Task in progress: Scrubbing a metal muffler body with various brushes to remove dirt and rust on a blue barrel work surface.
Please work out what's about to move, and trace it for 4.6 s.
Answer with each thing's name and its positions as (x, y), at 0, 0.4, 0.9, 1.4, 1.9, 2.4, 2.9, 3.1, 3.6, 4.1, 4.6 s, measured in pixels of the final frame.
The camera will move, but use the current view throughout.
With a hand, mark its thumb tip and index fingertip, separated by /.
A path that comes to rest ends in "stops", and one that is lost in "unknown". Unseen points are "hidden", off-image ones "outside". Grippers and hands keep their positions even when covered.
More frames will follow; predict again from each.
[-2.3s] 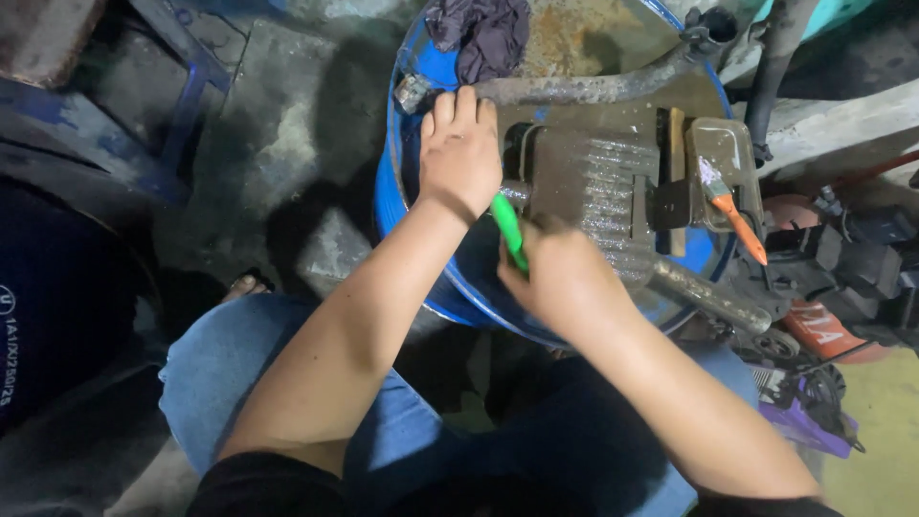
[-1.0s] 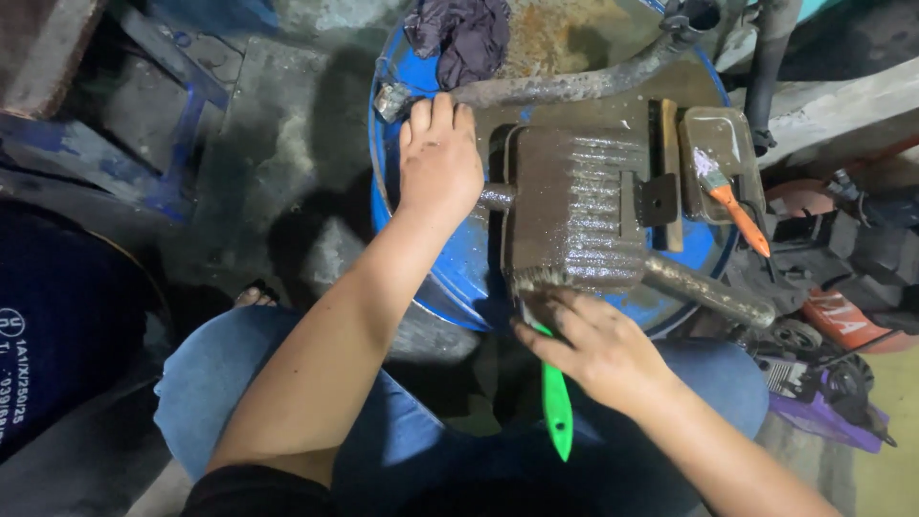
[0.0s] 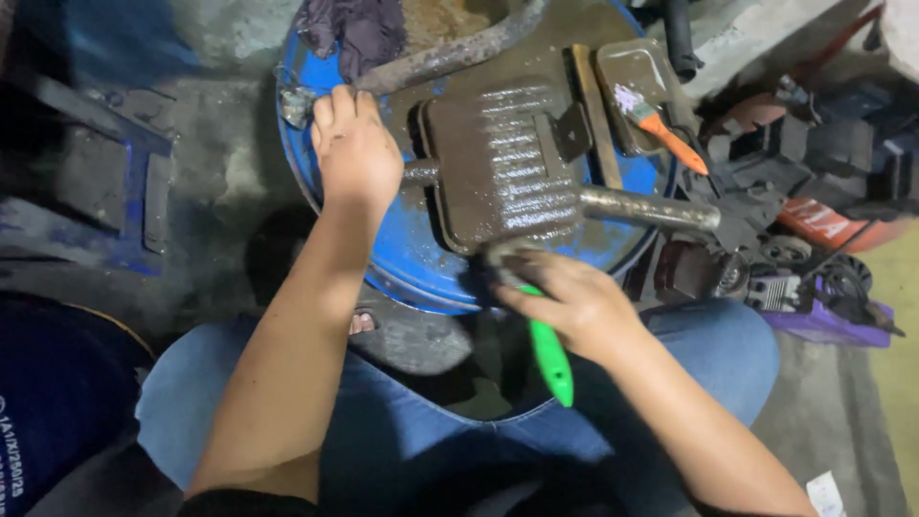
green-handled paintbrush: (537, 330) (611, 289) (580, 258) (517, 148) (499, 213) (437, 111) (470, 209) (503, 114) (501, 171) (506, 135) (534, 100)
left hand: (371, 127)/(370, 106) (374, 128)/(363, 102) (375, 134)/(367, 110) (379, 140)/(370, 119) (383, 135)/(374, 121) (388, 124)/(375, 117) (400, 125)/(378, 116) (400, 129)/(379, 116) (368, 117)/(364, 111) (402, 136)/(400, 136) (419, 137)/(421, 141)
right hand: (522, 301)/(500, 290) (589, 269)/(573, 260) (546, 245)/(534, 236) (492, 171)/(494, 150) (504, 215)/(482, 202) (436, 123)/(431, 107) (463, 228)/(454, 220) (473, 154)/(464, 128) (493, 203)/(483, 191) (489, 153)/(479, 134) (499, 131)/(491, 111)

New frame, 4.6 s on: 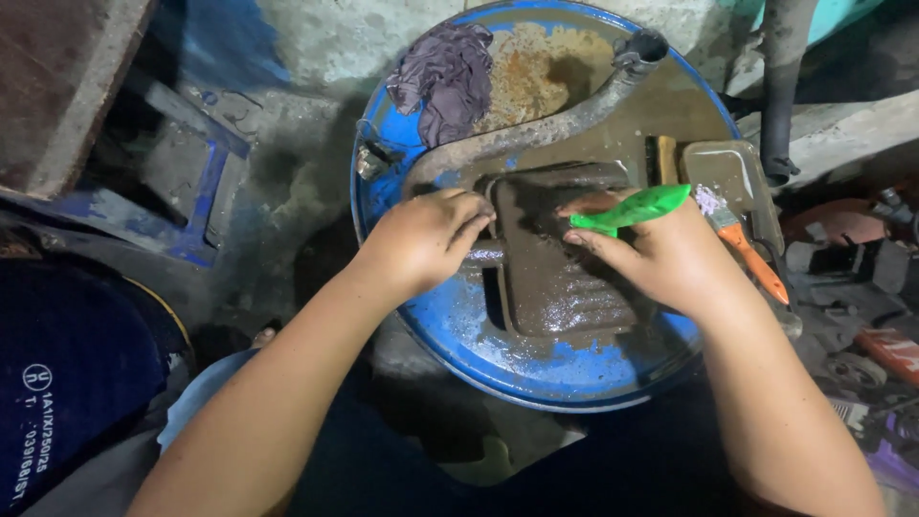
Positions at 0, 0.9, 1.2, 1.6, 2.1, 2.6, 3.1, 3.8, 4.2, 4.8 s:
green-handled paintbrush: (615, 215) (484, 341) (466, 353) (471, 382) (487, 319) (516, 243) (522, 223) (578, 186) (603, 261) (583, 163)
left hand: (485, 220)/(486, 219) (454, 268)/(458, 249) (454, 267)/(455, 249) (463, 277)/(460, 257) (451, 271)/(458, 252) (461, 274)/(458, 257) stops
right hand: (571, 239)/(566, 213) (506, 325)/(489, 313) (495, 320)/(471, 321) (498, 383)/(498, 370) (505, 319)/(487, 303) (504, 278)/(498, 256) (502, 244)/(497, 222) (557, 197)/(559, 172) (574, 272)/(567, 256) (532, 181)/(527, 169)

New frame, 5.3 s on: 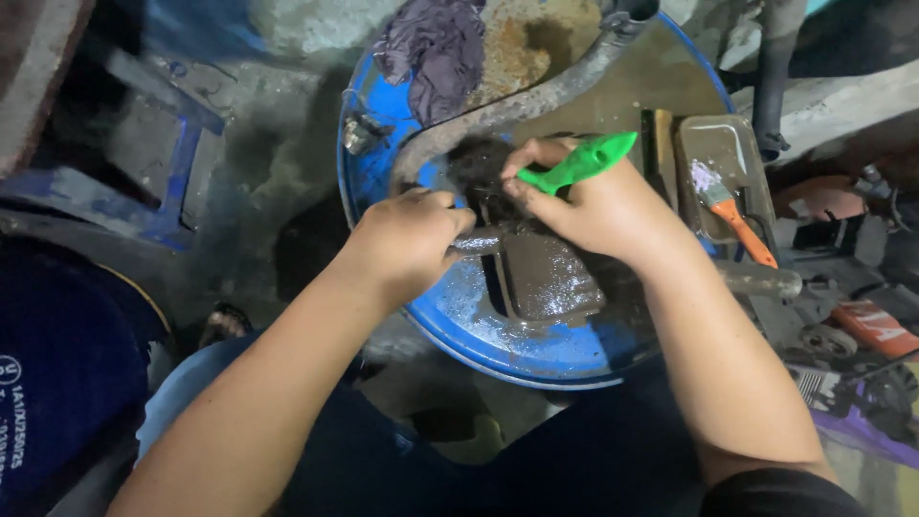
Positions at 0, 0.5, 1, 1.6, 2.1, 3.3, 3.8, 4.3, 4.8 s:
metal muffler with curved pipe: (549, 236) (567, 230) (561, 233) stops
green-handled paintbrush: (560, 169) (885, 130) (839, 156) (773, 179) (766, 180) stops
wooden-handled wire brush: (663, 161) (663, 161) (663, 161) (663, 161) (663, 161) (661, 172) (663, 174) (731, 171) (744, 196)
left hand: (454, 253)/(456, 238) (484, 305)/(464, 233) (466, 277)/(462, 224) (450, 271)/(451, 226) (444, 269)/(441, 240) (445, 249)/(445, 226) (448, 247)/(443, 227) (446, 244)/(447, 228) (451, 257)/(448, 222)
right hand: (519, 189)/(511, 175) (820, 115)/(799, 114) (849, 130)/(823, 130) (829, 166)/(820, 172) (692, 219)/(712, 217) (683, 197)/(713, 188) (670, 205)/(691, 212) (746, 194)/(766, 179) (777, 238)/(769, 194)

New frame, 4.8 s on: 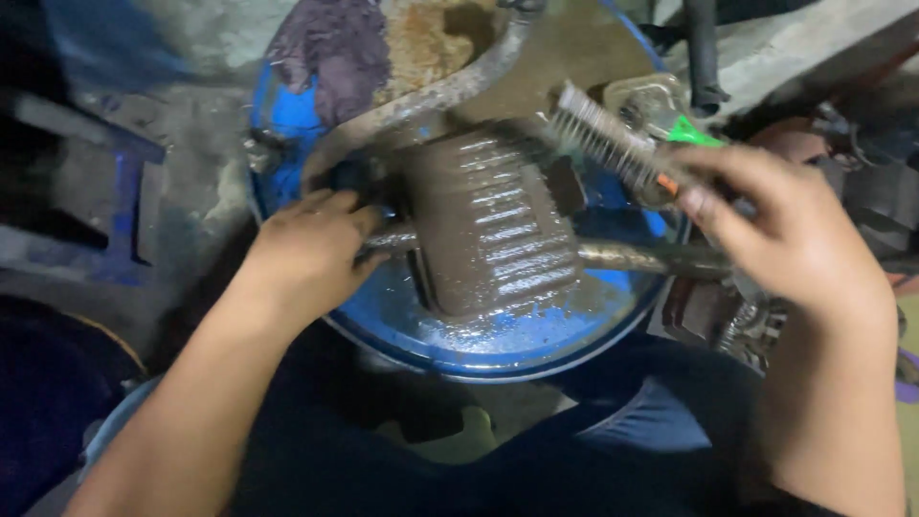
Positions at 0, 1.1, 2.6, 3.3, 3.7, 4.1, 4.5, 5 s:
wooden-handled wire brush: (646, 161) (517, 271) (539, 284) (572, 301) (578, 290) (588, 284) (611, 280) (591, 283)
left hand: (378, 262)/(371, 226) (378, 257)/(386, 232) (375, 258)/(380, 229) (410, 245)/(378, 230) (404, 264)/(386, 230) (402, 256)/(398, 214) stops
right hand: (687, 200)/(676, 154) (575, 284)/(519, 267) (596, 303)/(545, 283) (596, 314)/(602, 279) (596, 303)/(607, 273) (605, 306)/(617, 267) (638, 293)/(655, 259) (607, 299)/(625, 261)

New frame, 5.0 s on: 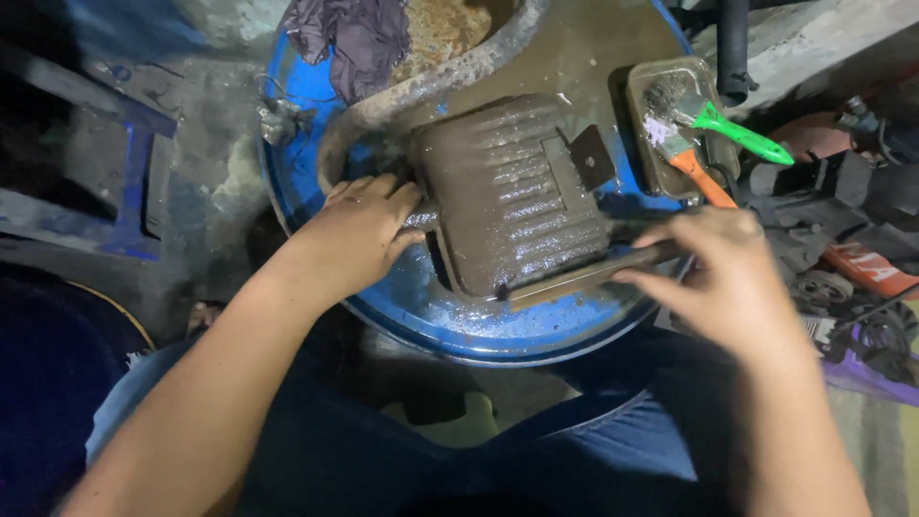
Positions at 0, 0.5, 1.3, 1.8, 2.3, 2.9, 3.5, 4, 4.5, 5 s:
wooden-handled wire brush: (609, 270) (588, 273) (612, 271) (613, 269) (627, 252) (594, 257) (629, 235) (623, 232) (619, 224) (601, 234)
right hand: (624, 287)/(645, 249) (600, 290)/(620, 252) (634, 287)/(652, 244) (628, 284)/(649, 245) (643, 268)/(662, 223) (609, 274)/(628, 231) (648, 246)/(674, 208) (654, 191)/(686, 183) (657, 178)/(681, 166) (641, 188)/(662, 176)

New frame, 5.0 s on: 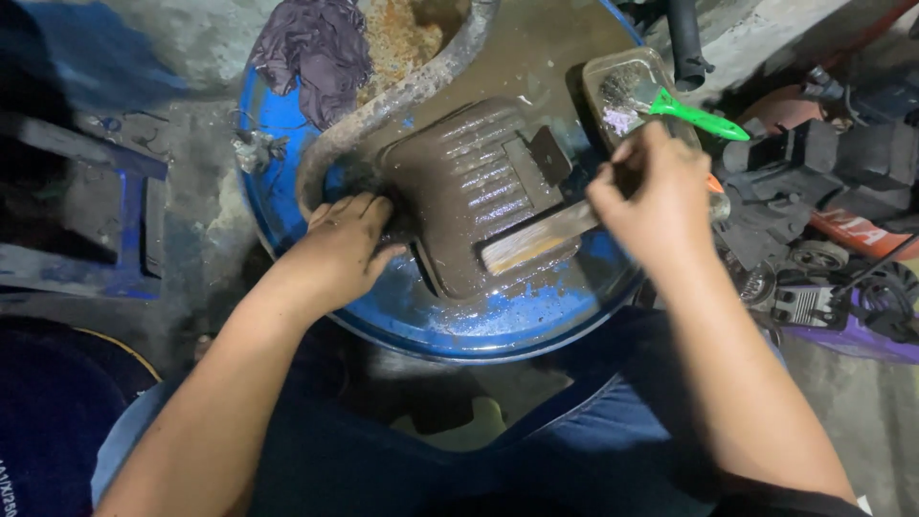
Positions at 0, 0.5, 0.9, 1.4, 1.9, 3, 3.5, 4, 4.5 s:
metal muffler with curved pipe: (477, 198) (473, 196) (479, 195) (475, 198) (475, 197) (471, 197) (473, 196) (488, 192) (496, 179)
wooden-handled wire brush: (572, 224) (552, 236) (574, 217) (563, 228) (553, 233) (552, 249) (608, 220) (726, 144) (689, 112)
left hand: (401, 249)/(390, 209) (400, 252)/(389, 211) (402, 253)/(391, 210) (402, 252)/(389, 212) (401, 254)/(387, 209) (404, 254)/(385, 212) (403, 263)/(384, 225) (437, 287)/(418, 243) (478, 316)/(470, 287)
right hand: (604, 175)/(621, 162) (586, 186)/(596, 172) (612, 171)/(626, 157) (599, 180)/(610, 168) (590, 186)/(600, 176) (587, 201)/(599, 187) (665, 179)/(676, 178) (791, 125)/(746, 184) (709, 143)/(698, 166)

